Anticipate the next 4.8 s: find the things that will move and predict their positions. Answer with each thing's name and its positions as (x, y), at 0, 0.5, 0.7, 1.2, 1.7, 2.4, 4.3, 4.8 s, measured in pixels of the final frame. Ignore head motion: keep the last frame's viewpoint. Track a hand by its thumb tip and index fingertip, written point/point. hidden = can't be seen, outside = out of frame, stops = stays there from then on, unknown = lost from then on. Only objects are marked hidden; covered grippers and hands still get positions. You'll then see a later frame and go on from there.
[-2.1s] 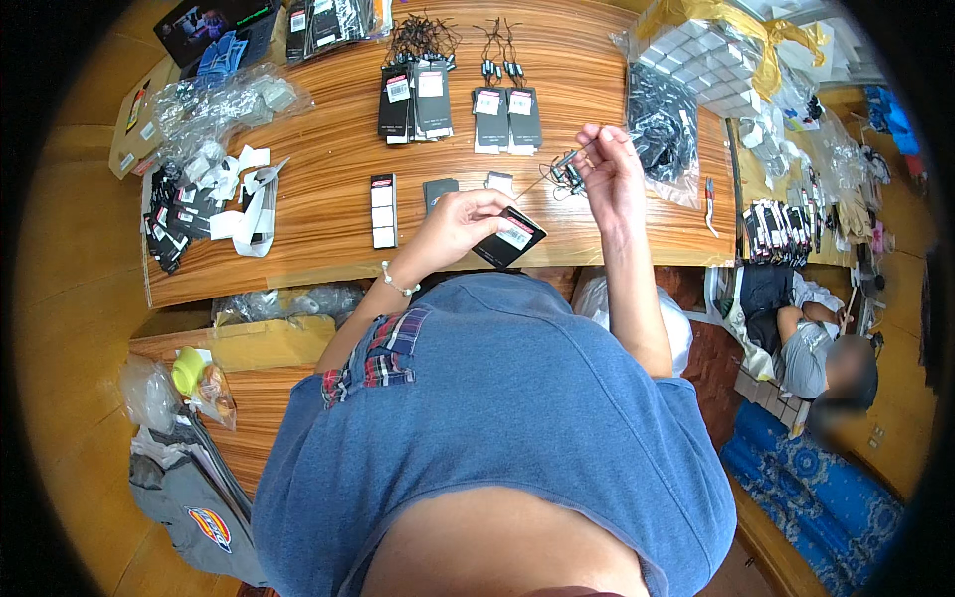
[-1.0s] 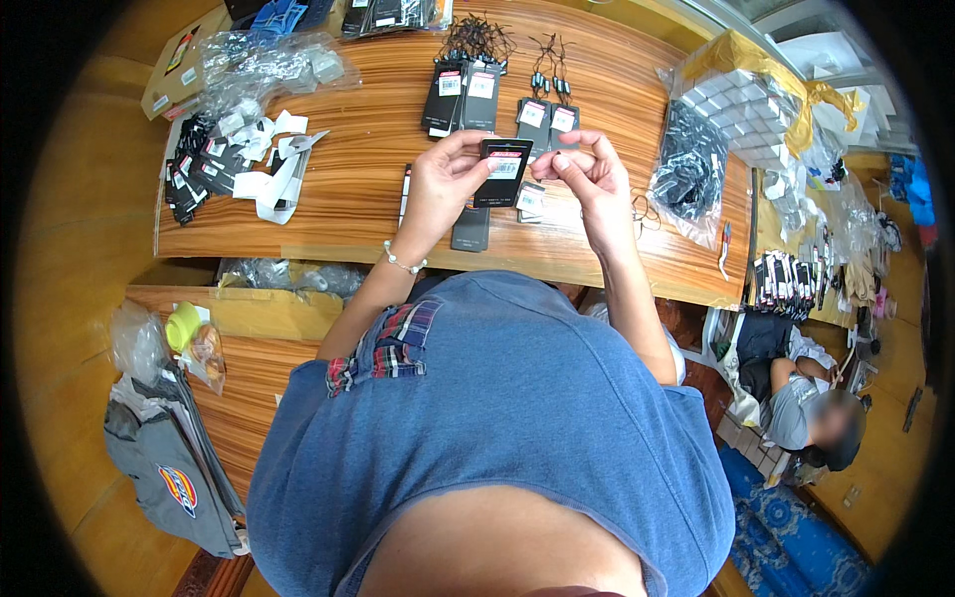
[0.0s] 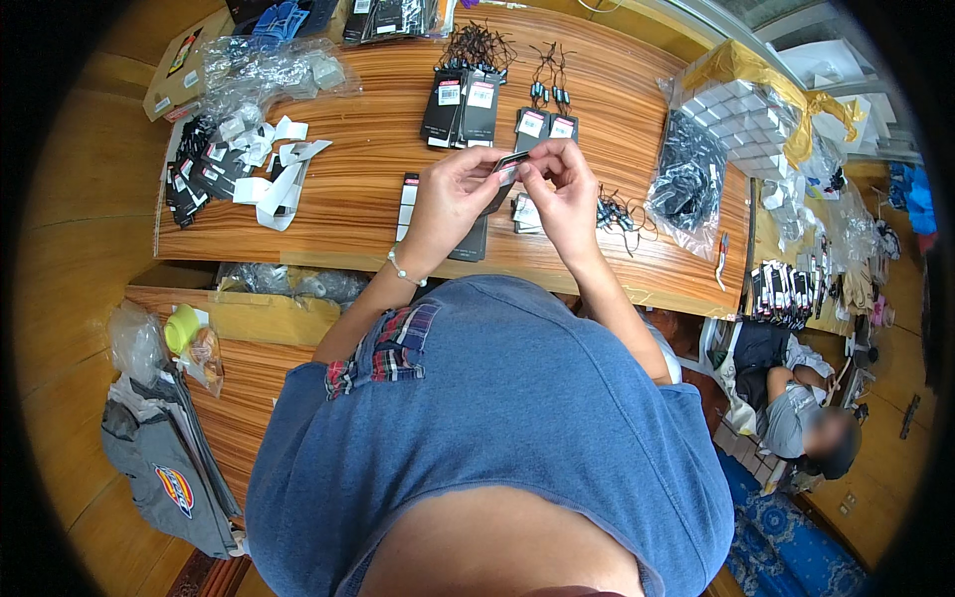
black hang tag with barcode label: (500, 181) (510, 160) (486, 139) (494, 156) (497, 186) (496, 168) (475, 199) (480, 206)
narrow black and white tag: (407, 204) (407, 204) (407, 204) (407, 204) (407, 204) (411, 210) (435, 137) (479, 146)
left hand: (504, 175)/(507, 158) (499, 178)/(511, 158) (501, 177)/(516, 167) (493, 177)/(511, 169) (497, 189)/(508, 173) (411, 199)/(408, 167) (480, 176)/(492, 168) (476, 160)/(483, 145)
right hand: (523, 168)/(531, 158) (523, 161)/(519, 152) (531, 163)/(522, 156) (524, 155)/(523, 156) (594, 97)/(585, 102) (566, 126)/(568, 106) (531, 123)/(525, 128) (574, 113)/(562, 113)

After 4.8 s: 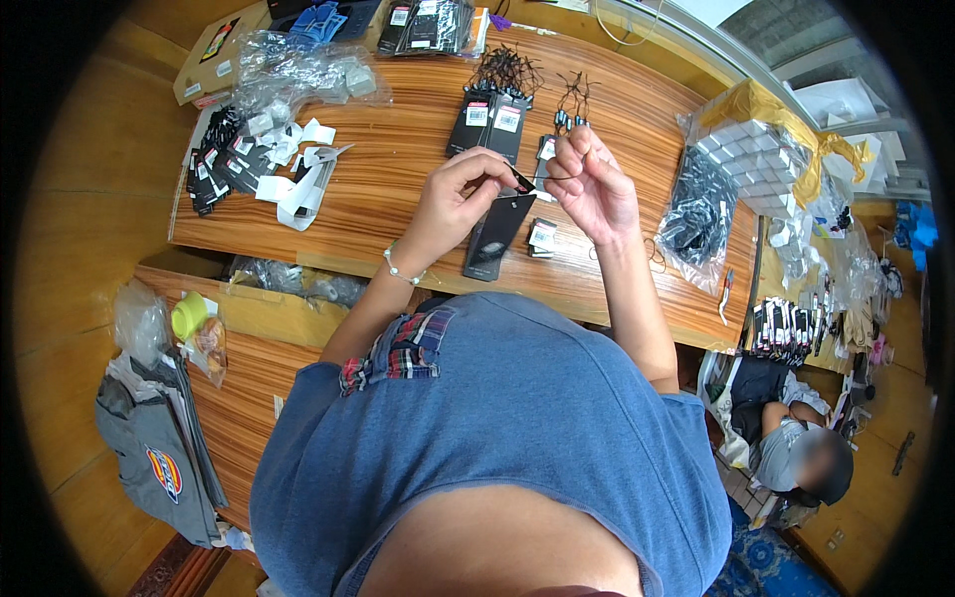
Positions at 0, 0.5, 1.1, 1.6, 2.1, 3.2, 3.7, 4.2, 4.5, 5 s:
black hang tag with barcode label: (503, 228) (508, 243) (554, 231) (497, 186) (493, 180) (510, 208) (512, 234) (496, 221) (530, 210) (552, 222)
black string with plastic seal: (531, 190) (541, 186) (551, 161) (555, 156) (533, 158) (526, 178) (531, 205) (536, 193) (571, 162) (609, 162)
narrow black and white tag: (507, 172) (525, 189) (549, 221) (522, 207) (507, 151) (505, 205) (515, 225) (501, 218) (537, 206) (523, 249)
left hand: (502, 184)/(510, 171) (515, 204)/(519, 186) (545, 222)/(539, 190) (497, 168)/(501, 159) (499, 175)/(495, 159) (502, 182)/(512, 177) (516, 199)/(519, 197) (517, 193)/(523, 187) (535, 195)/(543, 150) (558, 209)/(569, 170)
right hand: (599, 148)/(587, 147) (611, 161)/(593, 157) (610, 138)/(600, 129) (642, 139)/(635, 132) (618, 137)/(610, 134) (542, 181)/(547, 159) (540, 198)/(545, 175) (536, 189)/(529, 176) (581, 163)/(566, 157) (628, 156)/(615, 154)

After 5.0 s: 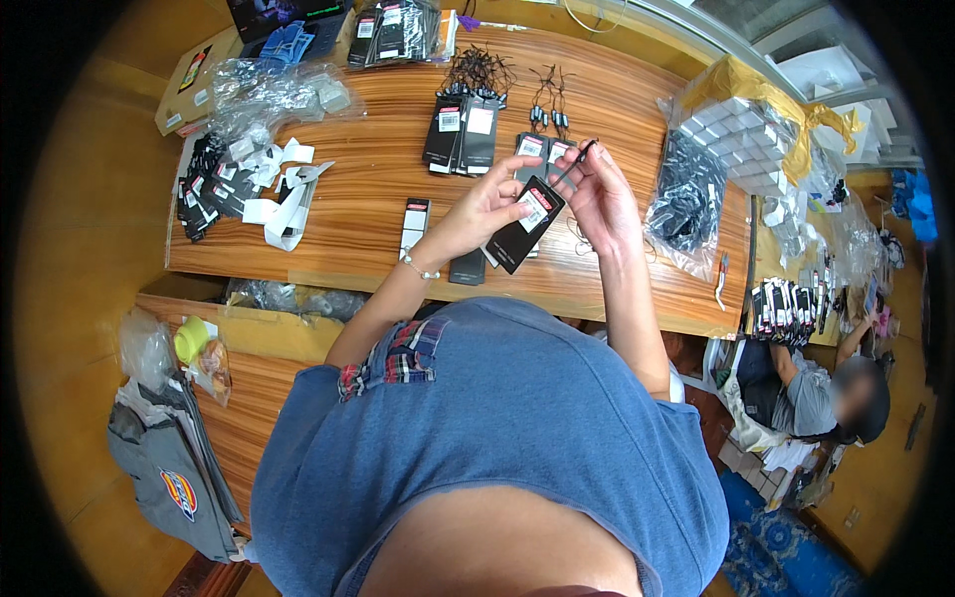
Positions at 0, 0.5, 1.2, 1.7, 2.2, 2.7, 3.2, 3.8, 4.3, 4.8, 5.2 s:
black hang tag with barcode label: (525, 224) (549, 175) (563, 169) stops
black string with plastic seal: (580, 157) (586, 123) (574, 116) (555, 123) stops
narrow black and white tag: (497, 255) (528, 214) hidden hidden hidden hidden hidden hidden hidden hidden hidden
black hang tag with logo: (467, 266) (467, 266) (467, 266) (467, 266) (467, 266) (467, 266) (469, 248) (510, 264) (524, 271) (560, 273) (538, 269)
small barcode tag: hidden (526, 236) (526, 236) (526, 236) (526, 236) (523, 235) (534, 230) (517, 255) (531, 265) (564, 276) (541, 270)
black string with plastic seal: hidden hidden hidden hidden hidden hidden hidden (608, 246) (645, 241) (588, 238) (563, 226)
left hand: (532, 210)/(542, 169) (544, 163)/(548, 144) (556, 158)/(556, 136) (516, 212)/(507, 186) (466, 248)/(456, 224) (466, 250)/(459, 212) (462, 235)/(460, 209) (507, 248)/(510, 227) (521, 254)/(526, 238) (563, 261)/(573, 254) (537, 252)/(545, 245)
right hand: (600, 148)/(586, 148) (619, 98)/(610, 97) (591, 76)/(587, 76) (566, 73)/(557, 76) (564, 69)/(566, 74) (527, 229)/(532, 212) (529, 239)/(535, 228) (603, 249)/(605, 245) (651, 239)/(654, 237) (602, 242)/(595, 227) (616, 219)/(615, 201)

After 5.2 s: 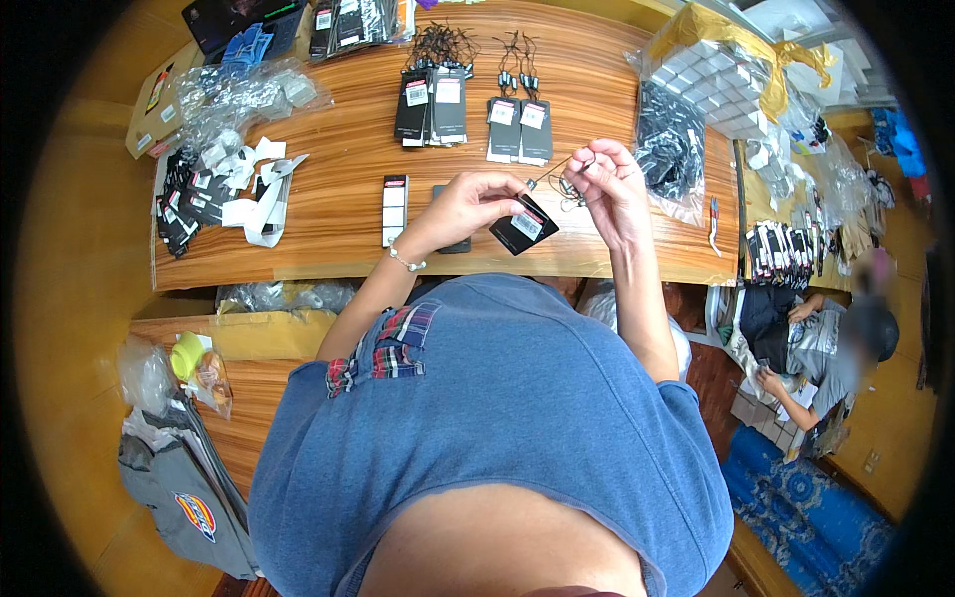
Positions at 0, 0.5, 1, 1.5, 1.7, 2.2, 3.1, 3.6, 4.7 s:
black hang tag with logo: (524, 225) (490, 194) (489, 177) (485, 182) (489, 165) (492, 162) (453, 158) (468, 197) (440, 196)
small barcode tag: (527, 222) (493, 185) (490, 166) (489, 170) (491, 165) hidden hidden hidden hidden
black string with plastic seal: (543, 176) (554, 164) (509, 164) (506, 163) (502, 164) (496, 167) (487, 177) (482, 188) (463, 169)
narrow black and white tag: (394, 209) (394, 209) (394, 209) (394, 209) (394, 209) (394, 209) (394, 209) (394, 209) (435, 178)
left hand: (520, 207)/(527, 200) (488, 180)/(490, 164) (482, 164)/(478, 150) (487, 170)/(485, 163) (487, 172)/(487, 164) (487, 176)/(487, 165) (469, 191)/(473, 182) (453, 191)/(451, 179) (433, 163)/(429, 150)
right hand: (597, 162)/(593, 145) (576, 133)/(566, 134) (509, 168)/(511, 169) (509, 167)/(512, 170) (507, 167)/(504, 174) (503, 163)/(499, 165) (488, 168)/(490, 167) (520, 119)/(514, 116) (457, 164)/(468, 151)

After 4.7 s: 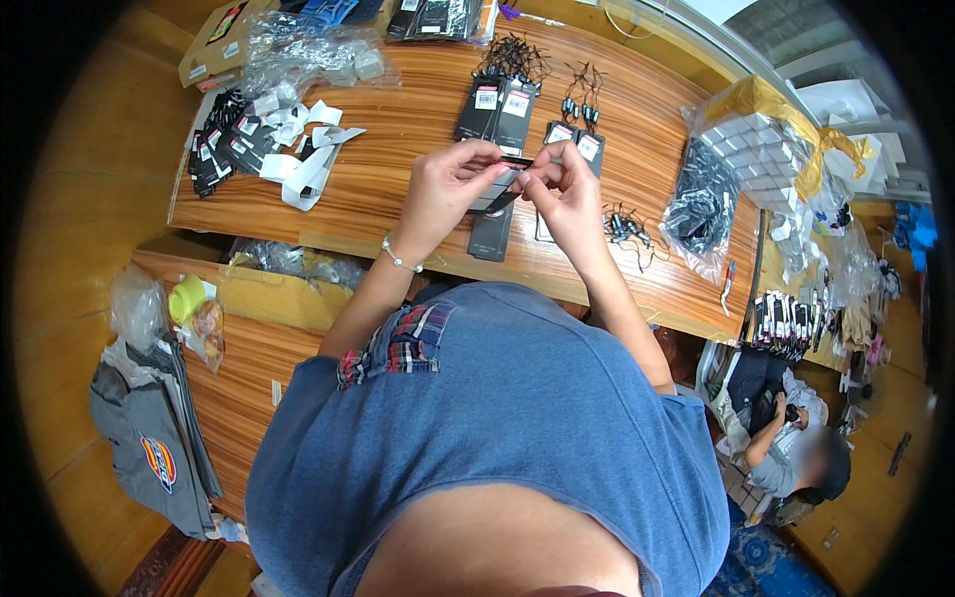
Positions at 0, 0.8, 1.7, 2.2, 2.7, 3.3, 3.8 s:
black hang tag with logo: (503, 201) (512, 204) (500, 218) (541, 209) (547, 226) (556, 177) (523, 177)
black string with plastic seal: (527, 182) (538, 177) (538, 174) (566, 152) (570, 168) (559, 140) (573, 142)
narrow black and white tag: (498, 184) (520, 178) (486, 133) (528, 155) (547, 167) (551, 156) (554, 144)
left hand: (500, 168)/(499, 155) (523, 177)/(531, 162) (520, 177)/(532, 168) (522, 161)/(527, 153) (525, 171)/(529, 166) (563, 210)/(556, 161) (529, 154)/(528, 139)
right hand: (523, 175)/(536, 167) (541, 174)/(554, 165) (549, 165)/(542, 159) (627, 132)/(621, 130) (639, 142)/(626, 140) (593, 122)/(587, 115) (650, 123)/(643, 115)

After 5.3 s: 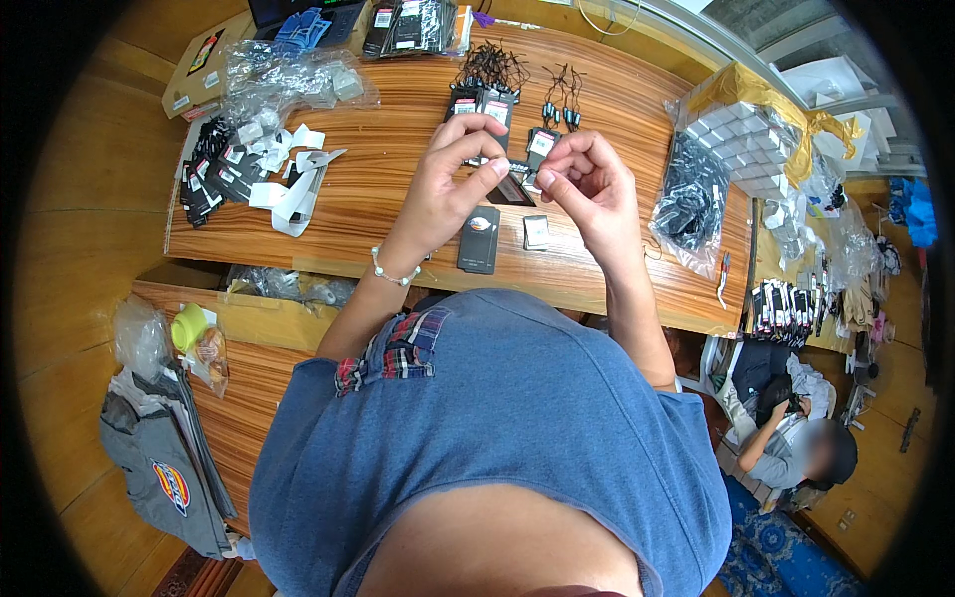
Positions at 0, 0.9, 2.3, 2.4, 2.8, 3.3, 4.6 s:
black hang tag with logo: (507, 188) (529, 225) (505, 231) (518, 233) (555, 218) (538, 164) (538, 162)
small barcode tag: hidden hidden hidden hidden (562, 202) (543, 147) (542, 143)
black string with plastic seal: (521, 170) (520, 193) (533, 197) (550, 188) (602, 149) (579, 107) (550, 111)
narrow black and white tag: (512, 185) (531, 218) (510, 235) (525, 237) (540, 254) (530, 195) hidden
left hand: (505, 168)/(496, 167) (507, 185)/(500, 196) (527, 196)/(517, 182) (539, 202)/(532, 173) (559, 196)/(568, 162) (544, 144)/(548, 128) (478, 212)/(472, 191)
right hand: (542, 173)/(549, 158) (534, 198)/(546, 178) (531, 211)/(526, 196) (551, 201)/(546, 191) (619, 145)/(606, 145) (607, 66)/(600, 66) (569, 138)/(563, 134)

